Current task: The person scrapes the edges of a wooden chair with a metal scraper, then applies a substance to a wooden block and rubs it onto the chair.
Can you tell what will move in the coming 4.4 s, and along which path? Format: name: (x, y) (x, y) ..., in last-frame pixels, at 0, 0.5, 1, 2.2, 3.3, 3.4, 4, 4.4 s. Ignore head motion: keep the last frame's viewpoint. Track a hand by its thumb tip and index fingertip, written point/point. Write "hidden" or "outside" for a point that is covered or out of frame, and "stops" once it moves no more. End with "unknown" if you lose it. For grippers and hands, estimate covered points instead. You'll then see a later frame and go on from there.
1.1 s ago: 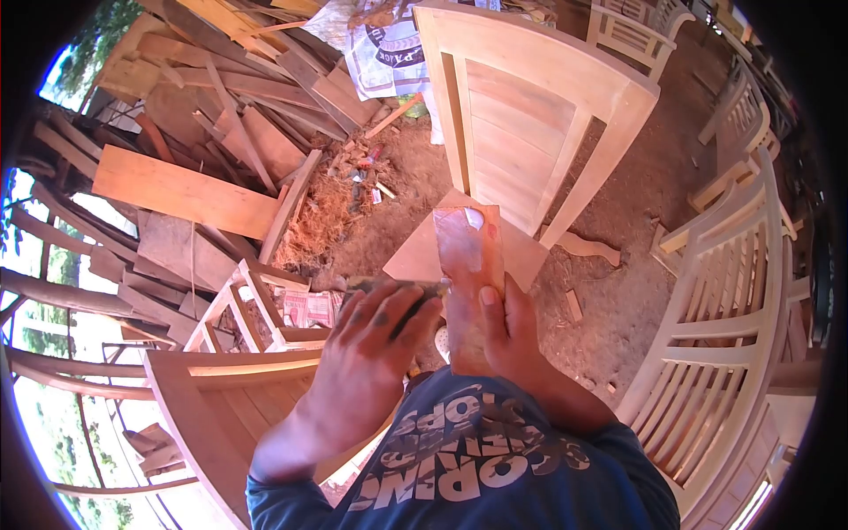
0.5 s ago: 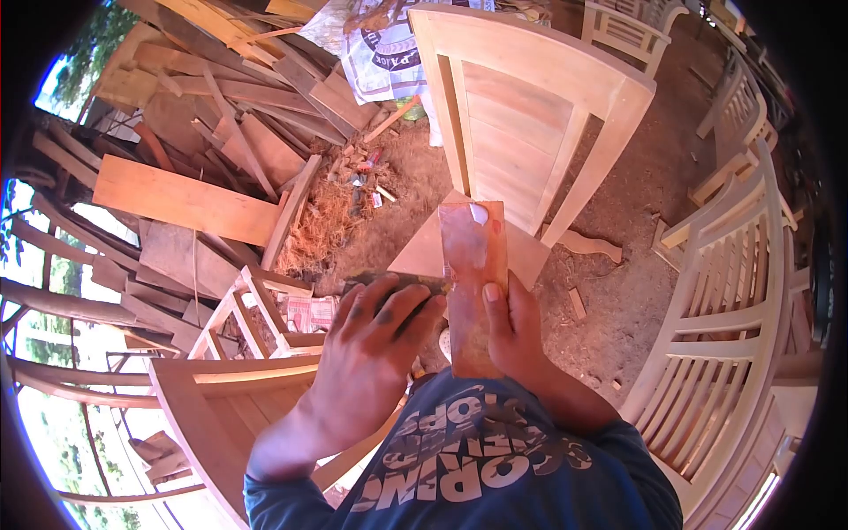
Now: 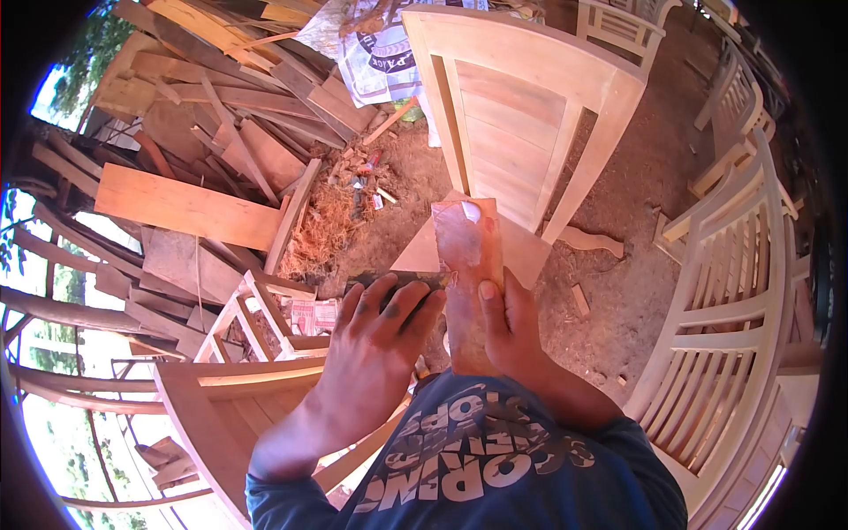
rectangular wooden block with putty: (469, 282) (483, 287) (479, 268) (474, 275) (479, 267) (472, 270) (478, 273) (479, 271)
flat metal scraper: (395, 284) (388, 313) (397, 332) (388, 267) (384, 296) (384, 302) (405, 288) (410, 284)
left hand: (411, 337)/(433, 297) (372, 337)/(416, 292) (382, 361)/(422, 308) (379, 320)/(431, 278) (393, 353)/(408, 313) (409, 368)/(416, 322) (439, 360)/(442, 307) (419, 339)/(440, 299)
right hand: (487, 281)/(476, 281) (502, 278)/(473, 274) (494, 277)/(480, 266) (488, 283)/(488, 278) (494, 269)/(479, 266) (486, 273)/(471, 267) (493, 270)/(486, 276) (490, 268)/(480, 264)

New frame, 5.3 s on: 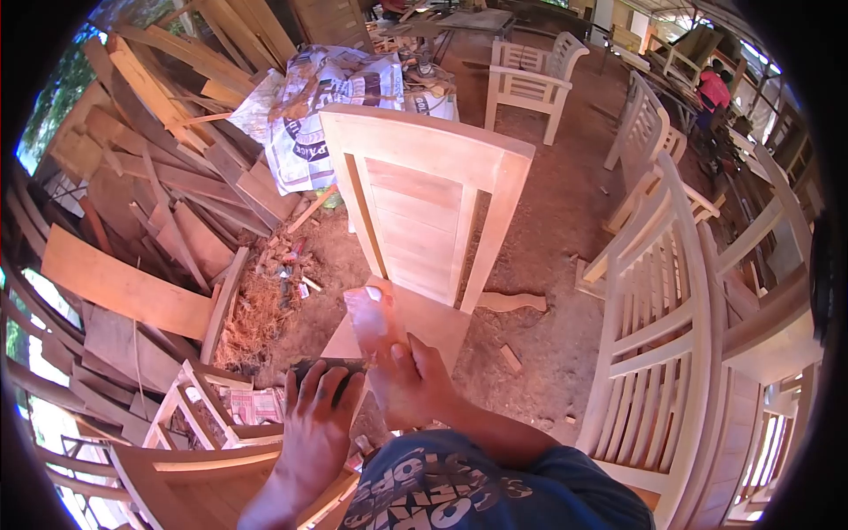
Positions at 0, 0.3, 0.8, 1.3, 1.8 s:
rectangular wooden block with putty: (384, 348) (385, 355) (385, 367) (385, 356) (381, 363)
flat metal scraper: (331, 370) (331, 373) (330, 375) (323, 372) (345, 384)
left hand: (346, 410)/(358, 376) (318, 414)/(346, 376) (335, 414)/(347, 384) (322, 421)/(343, 383) (351, 423)/(369, 380)
right hand: (394, 349)/(389, 344) (396, 342)/(385, 346) (396, 344)/(375, 355) (396, 355)/(393, 354) (390, 359)/(396, 364)

